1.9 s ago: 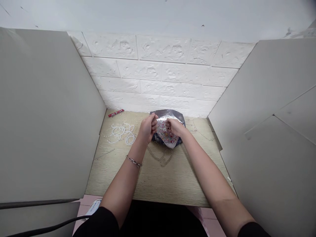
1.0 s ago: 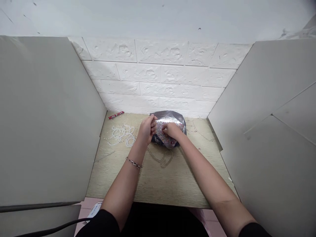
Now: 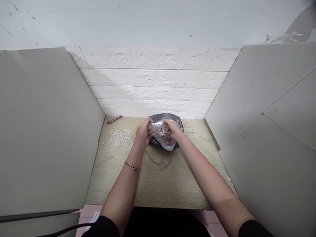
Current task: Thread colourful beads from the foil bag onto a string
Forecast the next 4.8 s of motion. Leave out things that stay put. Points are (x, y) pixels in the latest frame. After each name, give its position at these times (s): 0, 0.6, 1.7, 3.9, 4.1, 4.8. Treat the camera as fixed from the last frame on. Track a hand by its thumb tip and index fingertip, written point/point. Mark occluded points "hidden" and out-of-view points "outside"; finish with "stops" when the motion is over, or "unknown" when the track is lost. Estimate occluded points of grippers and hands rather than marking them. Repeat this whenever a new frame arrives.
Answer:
right hand: (165, 120)/(165, 125) (161, 134)/(159, 133) (160, 134)/(159, 135) (172, 124)/(169, 124) (172, 129)/(172, 127) (171, 125)/(171, 127)

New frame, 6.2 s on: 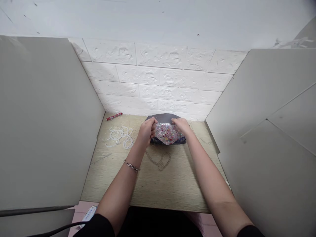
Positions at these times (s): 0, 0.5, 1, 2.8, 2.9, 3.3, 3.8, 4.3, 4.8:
right hand: (173, 120)/(172, 125) (172, 128)/(170, 129) unknown

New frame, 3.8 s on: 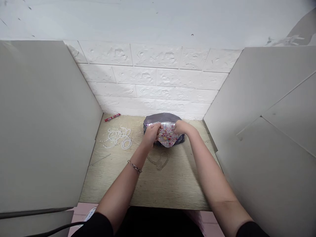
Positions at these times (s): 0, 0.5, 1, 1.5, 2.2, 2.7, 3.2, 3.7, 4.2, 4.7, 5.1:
left hand: (161, 124)/(161, 129) (161, 124)/(161, 129) (161, 123)/(161, 129) (161, 123)/(162, 129) (160, 123)/(161, 129) (164, 123)/(166, 125) (171, 127)/(173, 126) (171, 127)/(172, 129) (169, 126)/(169, 132) (168, 126)/(162, 135) (169, 126)/(162, 135)
right hand: (175, 134)/(175, 133) (172, 120)/(174, 120) (166, 120)/(167, 125) (179, 129)/(177, 128) (175, 129)/(174, 128) (171, 125)/(170, 125) (172, 126)/(172, 125) (172, 126)/(171, 125) (170, 127)/(169, 125) (170, 127)/(169, 126) (171, 128)/(168, 127)

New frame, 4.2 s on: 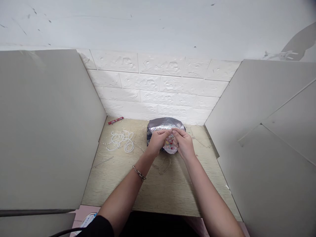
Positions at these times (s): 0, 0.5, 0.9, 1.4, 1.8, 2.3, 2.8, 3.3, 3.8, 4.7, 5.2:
thin translucent beading string: (162, 165) (162, 164) (162, 165) (162, 163) (162, 162) (171, 160) (169, 162) (162, 161) stops
left hand: (173, 130)/(172, 136) (172, 130)/(165, 139) (172, 130)/(166, 139) (173, 132)/(169, 137) (173, 137)/(173, 140) (174, 146)/(174, 148) (170, 147)/(171, 151) (164, 124)/(172, 128) (174, 133)/(173, 138) (174, 135)/(174, 138) (171, 138)/(170, 139)
right hand: (174, 131)/(172, 129) (173, 132)/(172, 130) (174, 132)/(171, 131) (174, 132)/(173, 134) (186, 106)/(187, 111) unknown

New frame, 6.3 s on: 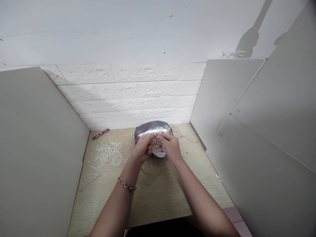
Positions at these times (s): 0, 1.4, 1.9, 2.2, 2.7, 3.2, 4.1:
left hand: (156, 135)/(151, 140) (156, 135)/(157, 139) stops

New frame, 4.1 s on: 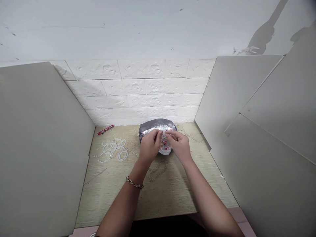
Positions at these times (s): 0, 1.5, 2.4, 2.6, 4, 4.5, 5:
left hand: (162, 133)/(162, 136) (163, 134)/(163, 135) (163, 134)/(164, 135) (163, 134)/(164, 135) (165, 134)/(162, 140) (162, 134)/(163, 139) (165, 135)/(165, 141)
right hand: (167, 135)/(165, 134) (167, 135)/(165, 134) (167, 136)/(164, 134) (166, 136)/(164, 135) (171, 136)/(166, 132) (168, 135)/(172, 139) (170, 132)/(172, 136)

